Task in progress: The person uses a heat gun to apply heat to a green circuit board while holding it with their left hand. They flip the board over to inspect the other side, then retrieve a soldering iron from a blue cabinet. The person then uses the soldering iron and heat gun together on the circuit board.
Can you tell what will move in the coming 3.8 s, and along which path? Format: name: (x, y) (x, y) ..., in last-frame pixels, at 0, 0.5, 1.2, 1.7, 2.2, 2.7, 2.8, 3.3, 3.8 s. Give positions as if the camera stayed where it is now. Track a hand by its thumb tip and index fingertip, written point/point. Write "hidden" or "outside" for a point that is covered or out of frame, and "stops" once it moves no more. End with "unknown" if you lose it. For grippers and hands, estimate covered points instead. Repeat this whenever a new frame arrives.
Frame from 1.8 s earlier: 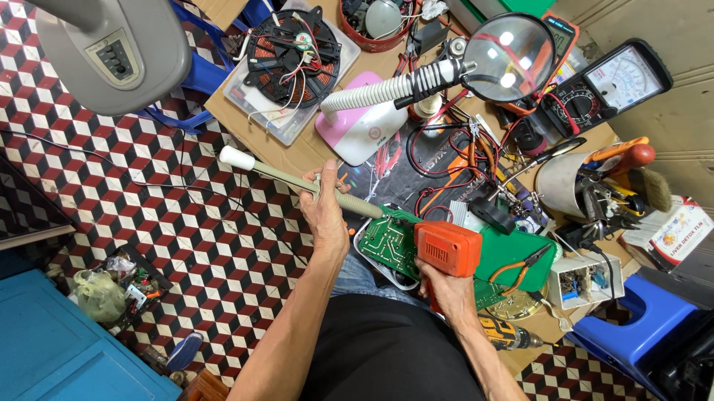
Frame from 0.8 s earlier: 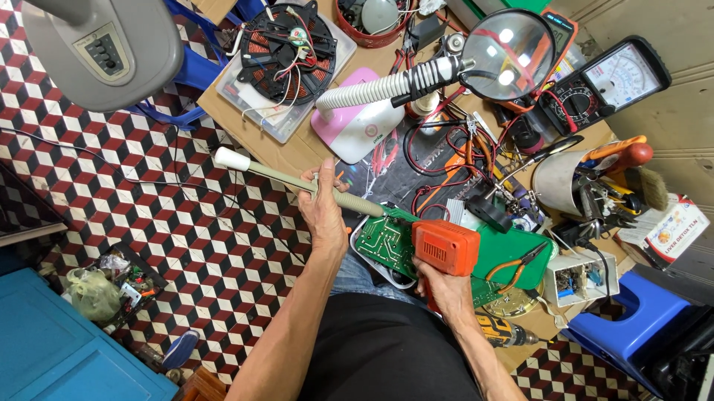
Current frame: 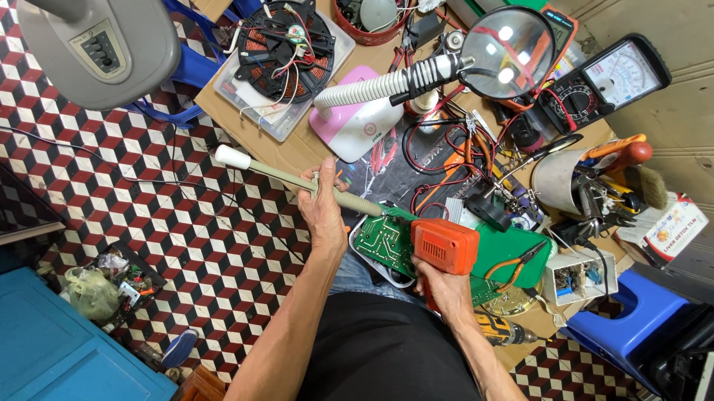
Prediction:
beige desoldering pump with white cap: (301, 183) (304, 190) (303, 187) (346, 192) (361, 301) (371, 316) (374, 319) (396, 338) (397, 334)
orange soldering gun: (444, 248) (445, 248) (449, 251) (507, 286) (513, 276) (490, 283) (493, 288) (504, 325) (507, 319)
left hand: (326, 163)/(327, 172) (333, 168)/(333, 177) (333, 166)/(330, 176) (339, 218)/(341, 188) (378, 320)/(397, 282) (395, 334)/(394, 309) (396, 336)/(397, 311) (431, 367)/(437, 337) (439, 363)/(443, 341)
right hand: (415, 260)/(418, 266) (416, 258)/(417, 264) (421, 261)/(421, 266) (470, 283)/(471, 277) (473, 278)/(476, 265) (451, 290)/(451, 278) (453, 293)/(451, 282) (466, 325)/(459, 314) (470, 319)/(472, 308)

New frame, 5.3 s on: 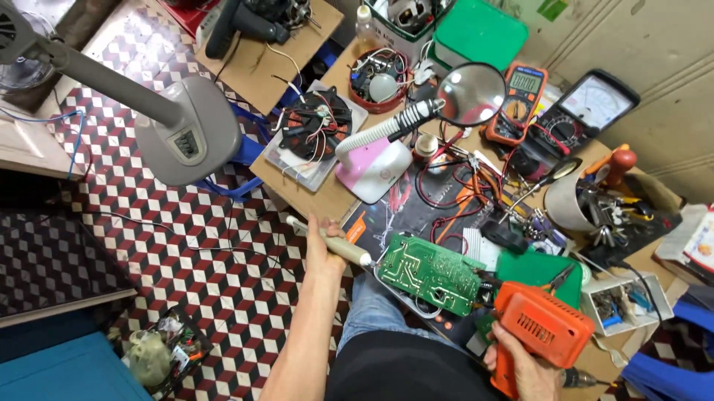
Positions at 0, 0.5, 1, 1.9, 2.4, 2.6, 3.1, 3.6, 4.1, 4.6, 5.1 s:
beige desoldering pump with white cap: (331, 243) (300, 240) (296, 237) (302, 244) (303, 245) (301, 243) (306, 231) (308, 233) stops
orange soldering gun: (539, 327) (478, 288) (452, 269) (445, 264) stops
left hand: (309, 214)/(324, 222) (286, 222)/(302, 225) (298, 220)/(305, 227) (305, 225)/(312, 234) (305, 226)/(314, 234) (304, 225)/(312, 231) (311, 214)/(318, 219) (314, 214)/(320, 222) (315, 216)/(322, 225) (320, 213)/(325, 219) (323, 212)/(328, 219)
right hand: (498, 327)/(496, 331) (448, 300)/(450, 304) (426, 282)/(430, 284) (420, 278)/(425, 280) stops

